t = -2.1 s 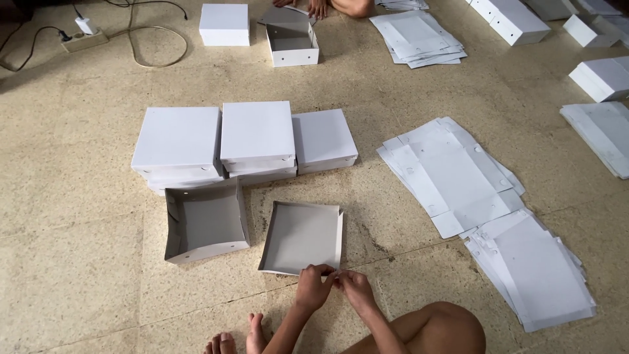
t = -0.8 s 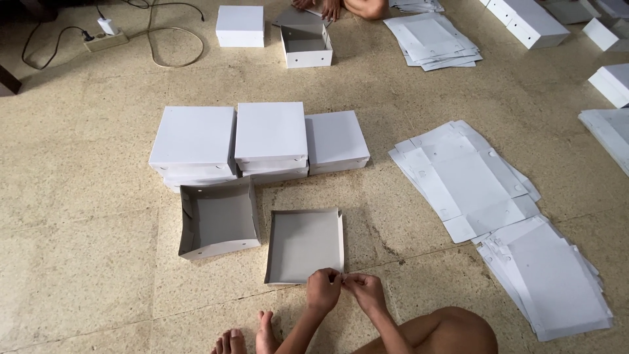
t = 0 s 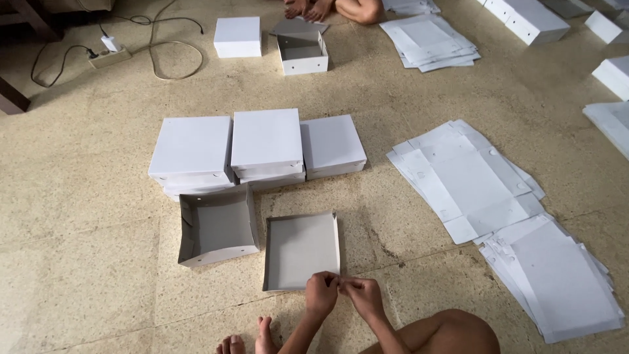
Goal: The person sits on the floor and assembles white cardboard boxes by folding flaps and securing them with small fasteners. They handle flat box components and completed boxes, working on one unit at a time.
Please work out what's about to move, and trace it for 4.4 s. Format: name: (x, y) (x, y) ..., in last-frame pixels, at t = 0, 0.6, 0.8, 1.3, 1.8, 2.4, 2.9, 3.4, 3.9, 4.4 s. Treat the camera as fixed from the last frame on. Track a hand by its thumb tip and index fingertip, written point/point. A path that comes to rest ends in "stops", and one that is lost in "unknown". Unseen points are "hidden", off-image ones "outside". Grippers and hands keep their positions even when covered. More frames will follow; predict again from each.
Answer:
shallow white cardboard box lid: (302, 251) (299, 251) (299, 250) (318, 236) (334, 230) (324, 233) (319, 234) (326, 237) stops
left hand: (334, 280)/(340, 280) (329, 276)/(335, 270) (327, 284)/(333, 272) (330, 276)/(339, 267) (344, 275)/(345, 278) (306, 284)/(307, 271) (307, 282)/(305, 275) (310, 280)/(306, 281) (303, 283)/(308, 281) (302, 278)/(288, 257)
right hand: (342, 286)/(337, 285) (337, 285)/(337, 279) (337, 286)/(337, 275) (335, 286)/(334, 277) (341, 283)/(345, 273) (353, 294)/(361, 276) (353, 265)/(353, 255) (362, 265)/(362, 262) (358, 268)/(358, 267) (358, 270)/(358, 262)

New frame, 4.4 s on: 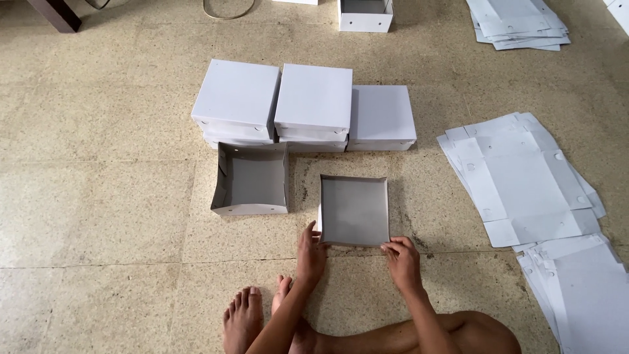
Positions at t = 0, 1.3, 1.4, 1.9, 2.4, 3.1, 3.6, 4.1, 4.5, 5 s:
left hand: (326, 245)/(315, 222) (320, 238)/(321, 231) stops

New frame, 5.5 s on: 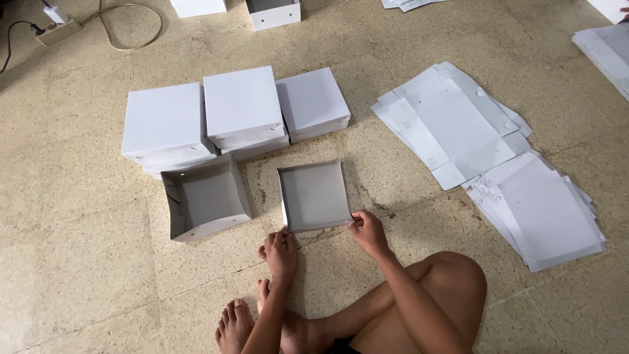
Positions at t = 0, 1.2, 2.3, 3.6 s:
shallow white cardboard box lid: (314, 196) (314, 196) (321, 200) (310, 208)
left hand: (291, 235)/(287, 228) (293, 233)/(290, 226) (349, 232)/(350, 224) (349, 215)/(355, 215)
right hand: (350, 225)/(352, 216) (350, 221)/(354, 216) (354, 232)/(357, 225) (354, 219)/(359, 202)

